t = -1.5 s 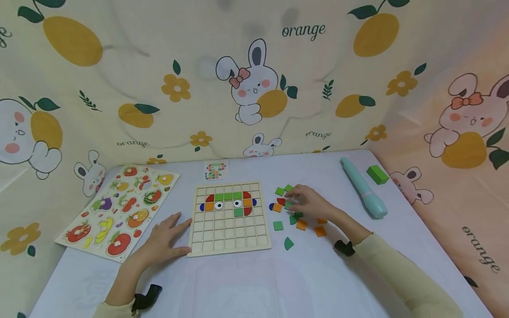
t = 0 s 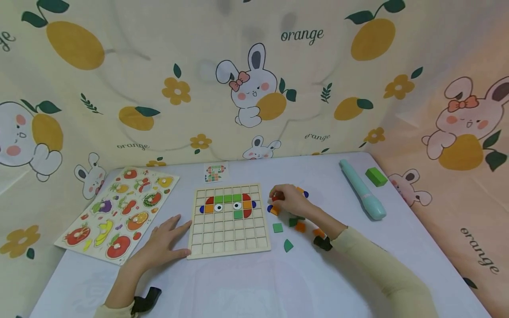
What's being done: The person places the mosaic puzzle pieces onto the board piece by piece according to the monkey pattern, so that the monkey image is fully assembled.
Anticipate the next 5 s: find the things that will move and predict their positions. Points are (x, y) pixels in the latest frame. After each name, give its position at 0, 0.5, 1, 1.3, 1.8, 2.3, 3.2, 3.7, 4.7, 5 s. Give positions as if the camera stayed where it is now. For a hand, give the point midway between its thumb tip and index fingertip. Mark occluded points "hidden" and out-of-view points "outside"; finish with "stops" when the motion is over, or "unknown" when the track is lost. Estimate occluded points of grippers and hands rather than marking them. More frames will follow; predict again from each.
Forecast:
red quarter-circle tile: (275, 198) (214, 213) (208, 217) stops
light green square tile: (288, 190) (288, 190) (288, 190) (288, 190) (288, 190) (288, 190) (288, 190) (287, 190) (289, 183) (257, 189)
right hand: (274, 201) (219, 211) (211, 216) (212, 218) (212, 219) (216, 217) (294, 198) (289, 189) (288, 188) (261, 189)

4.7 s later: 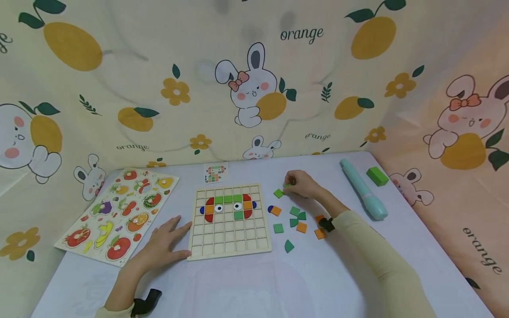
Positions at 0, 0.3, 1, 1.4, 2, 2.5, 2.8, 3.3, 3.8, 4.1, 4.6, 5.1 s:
light green square tile: (289, 183) (257, 190) (218, 216) stops
right hand: (288, 188) (261, 189) (223, 214) (223, 216) (217, 218) (217, 223) (234, 216) (286, 220) (296, 221) stops

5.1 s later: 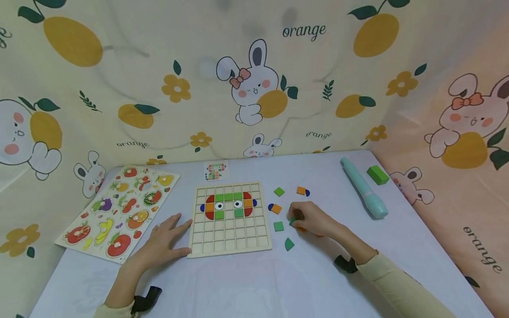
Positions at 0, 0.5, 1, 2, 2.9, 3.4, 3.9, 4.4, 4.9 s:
green quarter-circle tile: (292, 219) (246, 214) (211, 222) (208, 227) stops
orange square tile: (301, 229) (301, 229) (301, 229) (301, 229) (301, 229) (301, 229) (302, 228) (296, 228) (252, 215)
right hand: (294, 221) (249, 216) (216, 222) (212, 227) (300, 222) (307, 229) (306, 229) (299, 228) (256, 213)

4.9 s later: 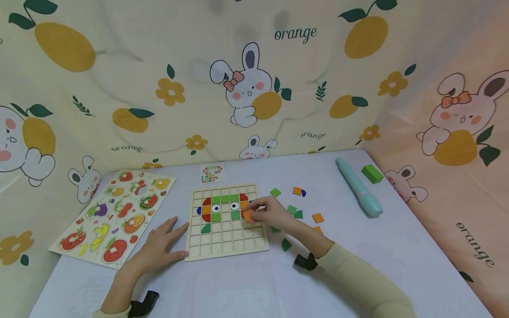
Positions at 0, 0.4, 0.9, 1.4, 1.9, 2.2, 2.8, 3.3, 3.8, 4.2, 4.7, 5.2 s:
orange square tile: (248, 216) (222, 226) (216, 227) stops
orange square tile: (317, 231) (317, 231) (317, 231) (317, 231) (317, 231) (317, 231) (317, 231) (317, 231) (314, 232) (260, 222) (226, 224) (226, 226)
right hand: (252, 214) (226, 224) (222, 224) (220, 227) (219, 227) (231, 219) (319, 233) (320, 233) (316, 231) (266, 221) (231, 220) (230, 223)

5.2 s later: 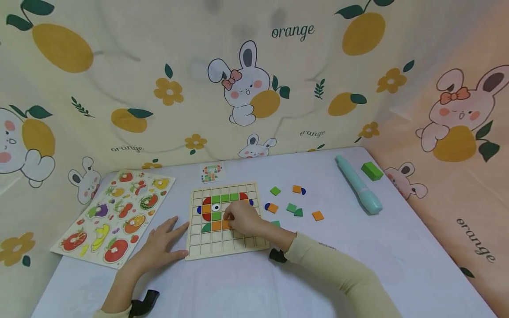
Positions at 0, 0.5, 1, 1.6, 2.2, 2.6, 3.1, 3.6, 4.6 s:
green square tile: (276, 223) (276, 223) (276, 223) (274, 225) (256, 223) (226, 228) (216, 235) stops
right hand: (230, 222) (234, 221) (288, 204) (279, 225) (259, 223) (229, 225) (219, 233) (218, 232) (277, 190)

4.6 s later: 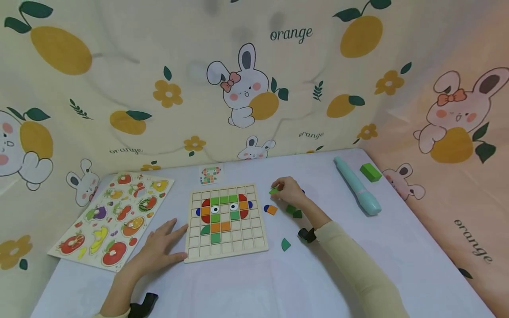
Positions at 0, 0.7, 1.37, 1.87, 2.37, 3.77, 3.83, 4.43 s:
light green square tile: (274, 191) (269, 190) (205, 239) stops
right hand: (276, 192) (271, 189) (210, 235) (208, 238) (208, 238) (307, 211) (309, 211) (317, 216)

